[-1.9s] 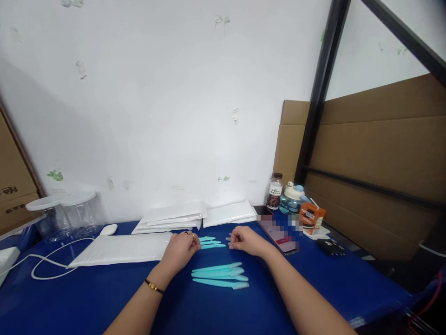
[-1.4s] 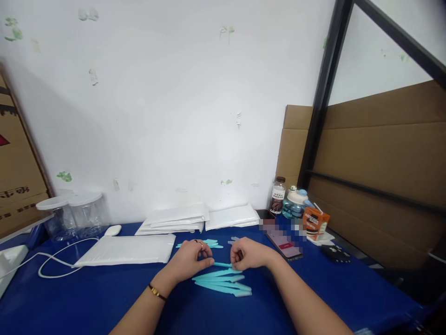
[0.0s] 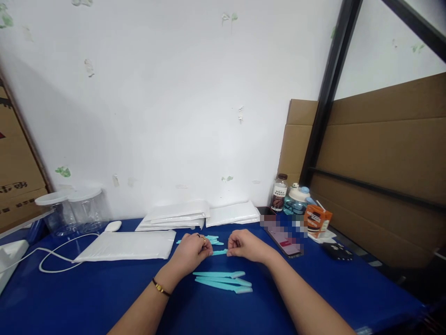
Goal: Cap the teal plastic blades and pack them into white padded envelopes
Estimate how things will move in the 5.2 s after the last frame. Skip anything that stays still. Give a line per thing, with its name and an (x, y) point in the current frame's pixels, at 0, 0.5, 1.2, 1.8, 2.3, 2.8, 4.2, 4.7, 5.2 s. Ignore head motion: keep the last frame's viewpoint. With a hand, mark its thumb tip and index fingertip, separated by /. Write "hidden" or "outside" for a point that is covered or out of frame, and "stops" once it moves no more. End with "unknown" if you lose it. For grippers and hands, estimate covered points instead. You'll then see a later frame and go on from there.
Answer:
teal plastic blade: hidden hidden hidden hidden hidden hidden hidden (208, 252) (211, 268)
teal plastic blade: (224, 286) (224, 286) (224, 286) (224, 286) (224, 286) (224, 286) (208, 235) (208, 237) hidden
teal plastic blade: hidden (224, 281) (224, 281) (226, 282) (219, 265) (200, 242) hidden hidden hidden
left hand: (210, 252)/(209, 256) (201, 244)/(200, 245) (198, 246)/(200, 251) (215, 271)/(215, 272) (212, 266)/(211, 267) (197, 245)/(197, 244) (201, 235)/(200, 242) (202, 238)/(201, 244) (200, 272)/(202, 273)
right hand: (229, 256)/(232, 253) (237, 261)/(237, 256) (239, 247)/(238, 250) (239, 243)/(239, 246) (240, 268)/(237, 266) (244, 241)/(242, 242) (233, 248)/(232, 248) (224, 252)/(221, 250) (248, 264)/(246, 269)

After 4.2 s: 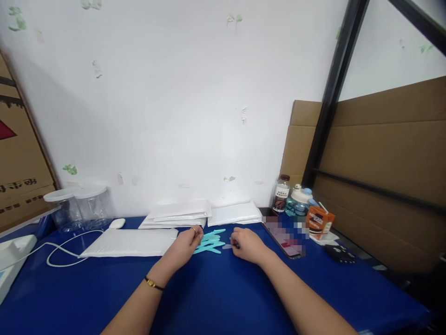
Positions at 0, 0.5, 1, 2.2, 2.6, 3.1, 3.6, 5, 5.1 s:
teal plastic blade: hidden (210, 251) (213, 267) (215, 301) stops
teal plastic blade: hidden hidden hidden (208, 256) (209, 256) (205, 259) (214, 279) (220, 286) (220, 285)
clear plastic blade cap: hidden hidden hidden hidden hidden (253, 268) (251, 268) (231, 284) (231, 283)
left hand: (203, 234)/(202, 241) (204, 237)/(203, 243) (201, 270)/(203, 271) (205, 280)/(208, 274) (205, 260)/(211, 254) (200, 258)/(200, 258) (210, 280)/(211, 278) (215, 285)/(218, 292) (214, 283)/(217, 290)
right hand: (235, 248)/(234, 247) (225, 252)/(223, 249) (249, 264)/(247, 269) (257, 271)/(248, 270) (259, 262)/(252, 262) (261, 265)/(249, 265) (252, 266)/(246, 264) (236, 286)/(234, 286) (238, 284)/(234, 284)

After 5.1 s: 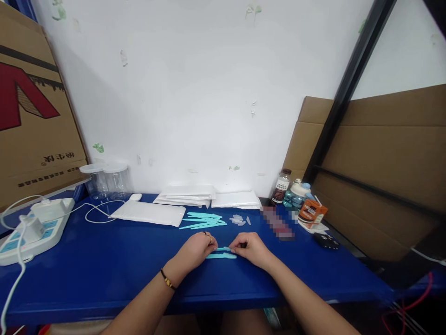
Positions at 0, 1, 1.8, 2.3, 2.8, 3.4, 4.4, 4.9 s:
teal plastic blade: hidden hidden hidden hidden hidden (202, 224) (212, 235) (213, 237)
clear plastic blade cap: hidden (236, 237) (234, 241) (234, 240) (227, 241) hidden hidden hidden
clear plastic blade cap: hidden hidden hidden hidden hidden (249, 235) (228, 234) hidden
left hand: (214, 246)/(216, 252) (199, 238)/(198, 239) (198, 238)/(198, 239) (197, 239)/(197, 240) (200, 240)/(200, 242) (193, 225)/(193, 228) (205, 234)/(204, 236) (199, 224)/(201, 222)
right hand: (233, 249)/(230, 249) (241, 236)/(240, 236) (241, 241)/(240, 242) (241, 241)/(239, 240) (234, 242)/(233, 243) (253, 235)/(253, 234) (233, 234)/(232, 235) (242, 222)/(239, 222)

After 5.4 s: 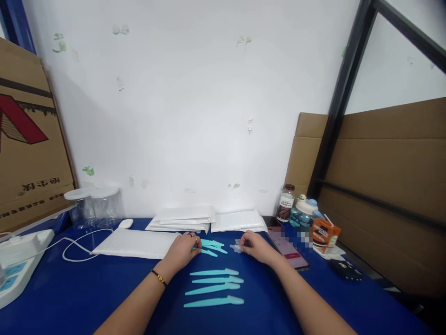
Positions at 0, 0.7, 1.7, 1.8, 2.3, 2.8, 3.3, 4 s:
teal plastic blade: (205, 251) (212, 247) (211, 267) stops
teal plastic blade: hidden hidden (212, 243) (212, 242) (210, 252) (211, 254) (213, 257) (215, 262)
clear plastic blade cap: (238, 242) (225, 253) hidden hidden hidden hidden hidden hidden
clear plastic blade cap: hidden hidden (238, 250) (238, 251) (240, 261) (230, 254) (228, 259) hidden
left hand: (199, 250)/(200, 250) (204, 253)/(203, 254) (202, 248)/(207, 245) (203, 248)/(208, 243) (204, 251)/(203, 251) (205, 253)/(204, 255) (208, 257)/(206, 259) (203, 246)/(203, 244)
right hand: (244, 248)/(243, 247) (232, 255)/(228, 255) (245, 249)/(242, 250) (244, 252)/(242, 252) (246, 262)/(244, 259) (235, 257)/(235, 257) (235, 261)/(233, 261) (238, 251)/(234, 250)

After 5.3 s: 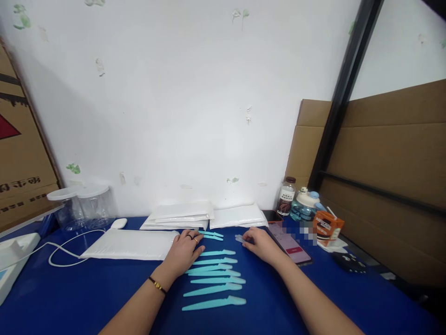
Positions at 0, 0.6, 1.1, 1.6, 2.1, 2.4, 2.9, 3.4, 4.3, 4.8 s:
teal plastic blade: (208, 236) (209, 244) (211, 248) (210, 249) (211, 248) (211, 248) (212, 250) (217, 252) stops
teal plastic blade: (208, 233) (208, 233) (208, 233) (208, 233) (208, 233) (208, 233) (208, 233) (208, 233) (221, 241) (222, 243)
clear plastic blade cap: (240, 240) (234, 245) (231, 248) (234, 246) (233, 247) (236, 248) (233, 250) hidden hidden hidden
clear plastic blade cap: hidden hidden hidden (238, 236) (238, 236) (238, 236) (238, 236) (237, 237) (234, 245) (232, 244)
left hand: (203, 246)/(205, 237) (201, 246)/(203, 247) (203, 248)/(205, 249) (202, 249)/(204, 250) (202, 248)/(205, 250) (202, 249)/(205, 250) (202, 250)/(204, 251) (207, 248)/(209, 248) (219, 254)/(221, 243) (221, 259)/(223, 244)
right hand: (247, 243)/(244, 243) (240, 247)/(238, 246) (237, 249)/(237, 250) (242, 246)/(242, 249) (238, 246)/(238, 245) (242, 249)/(241, 251) (238, 250)/(238, 251) (240, 241)/(239, 242) (239, 243)/(235, 244) (238, 244)/(236, 246)

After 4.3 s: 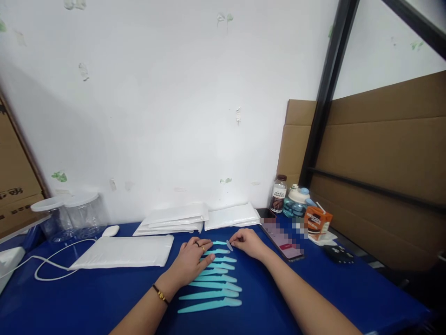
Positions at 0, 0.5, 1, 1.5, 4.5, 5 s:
right hand: (234, 243)/(230, 244) (233, 244)/(231, 247) (231, 249)/(228, 251) (234, 246)/(231, 248) (228, 242)/(228, 233) unknown

